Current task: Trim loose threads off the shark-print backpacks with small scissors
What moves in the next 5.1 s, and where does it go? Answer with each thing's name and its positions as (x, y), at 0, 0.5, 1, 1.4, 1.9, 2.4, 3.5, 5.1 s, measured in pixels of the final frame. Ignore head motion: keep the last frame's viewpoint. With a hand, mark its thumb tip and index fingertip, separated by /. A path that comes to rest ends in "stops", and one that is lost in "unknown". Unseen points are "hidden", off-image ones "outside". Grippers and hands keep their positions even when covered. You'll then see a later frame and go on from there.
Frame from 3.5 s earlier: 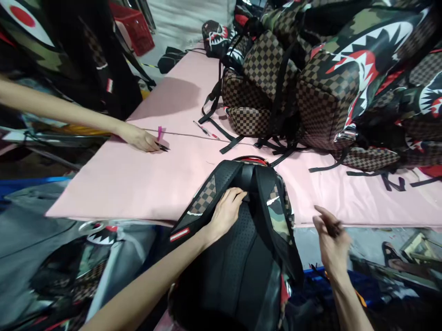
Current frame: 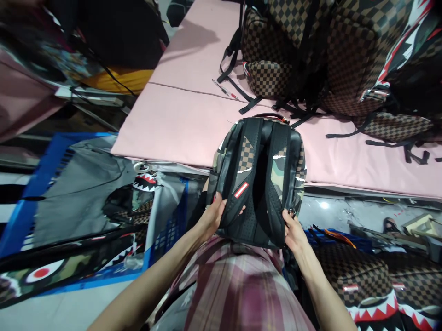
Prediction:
checkered camo shark-print backpack: (258, 182) (257, 183) (256, 184) (260, 173) (261, 171) (268, 179) (263, 180) (264, 182)
small black thread scissors: (291, 212) (293, 211) (313, 157) (309, 155) (330, 161) (330, 164) (325, 170) (337, 178)
left hand: (222, 189)/(241, 202) (222, 186)/(239, 199) (271, 105)/(274, 95) (309, 114)/(307, 117) (317, 118)/(304, 120) (316, 116)/(311, 116) (217, 122)/(234, 131) unknown
right hand: (282, 210)/(282, 216) (282, 208)/(282, 207) (298, 153)/(298, 156) (298, 156)/(297, 156) (319, 160)/(308, 162) (319, 165)/(310, 164) (315, 171)/(306, 171) (321, 172)/(319, 171)

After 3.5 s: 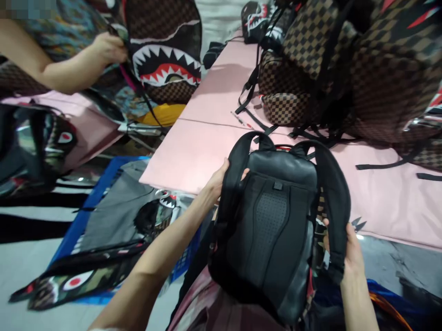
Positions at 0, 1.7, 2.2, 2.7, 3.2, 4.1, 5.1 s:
checkered camo shark-print backpack: (273, 230) (272, 236) (307, 206) hidden hidden hidden hidden
small black thread scissors: (357, 225) (379, 256) (421, 270) hidden hidden hidden hidden
right hand: (342, 224)/(330, 220) (351, 242)/(348, 234) (389, 251)/(387, 258) outside unknown

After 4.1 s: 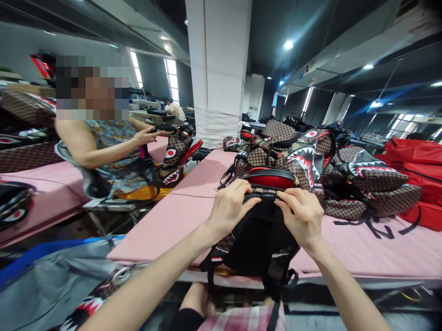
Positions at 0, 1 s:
left hand: (257, 198)/(253, 194) (244, 180)/(244, 193)

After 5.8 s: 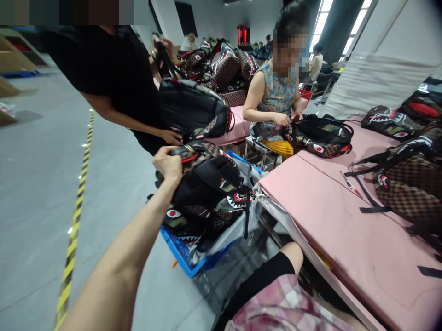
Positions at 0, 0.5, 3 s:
checkered camo shark-print backpack: (204, 188) (226, 208) (226, 208)
checkered camo shark-print backpack: (414, 188) (414, 188) (358, 293)
left hand: (176, 157)/(176, 152) (253, 258)/(257, 251) (329, 295)/(325, 280)

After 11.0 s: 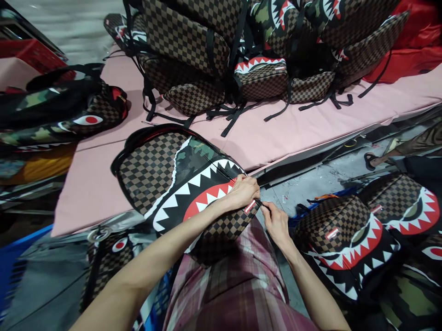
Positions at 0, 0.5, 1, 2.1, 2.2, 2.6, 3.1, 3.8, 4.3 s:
checkered camo shark-print backpack: (188, 189) (188, 192) (162, 187) (168, 195) (166, 191) (157, 189) (153, 190) stops
small black thread scissors: (261, 204) (274, 191) (230, 199) (223, 212) (227, 210) (221, 215) (218, 217) (220, 217) (212, 219)
left hand: (259, 192)/(255, 198) (237, 266)/(241, 268) (172, 261)/(174, 259) (160, 255)/(158, 260) (160, 257)/(161, 263) (160, 258)/(162, 263) (162, 257)/(160, 263) stops
right hand: (263, 207)/(260, 204) (272, 195)/(273, 191) (228, 203)/(229, 195) (220, 218)/(214, 205) (226, 217)/(219, 210) (225, 218)/(223, 214) (223, 219)/(220, 215) (224, 219)/(223, 215) (216, 221)/(216, 216)

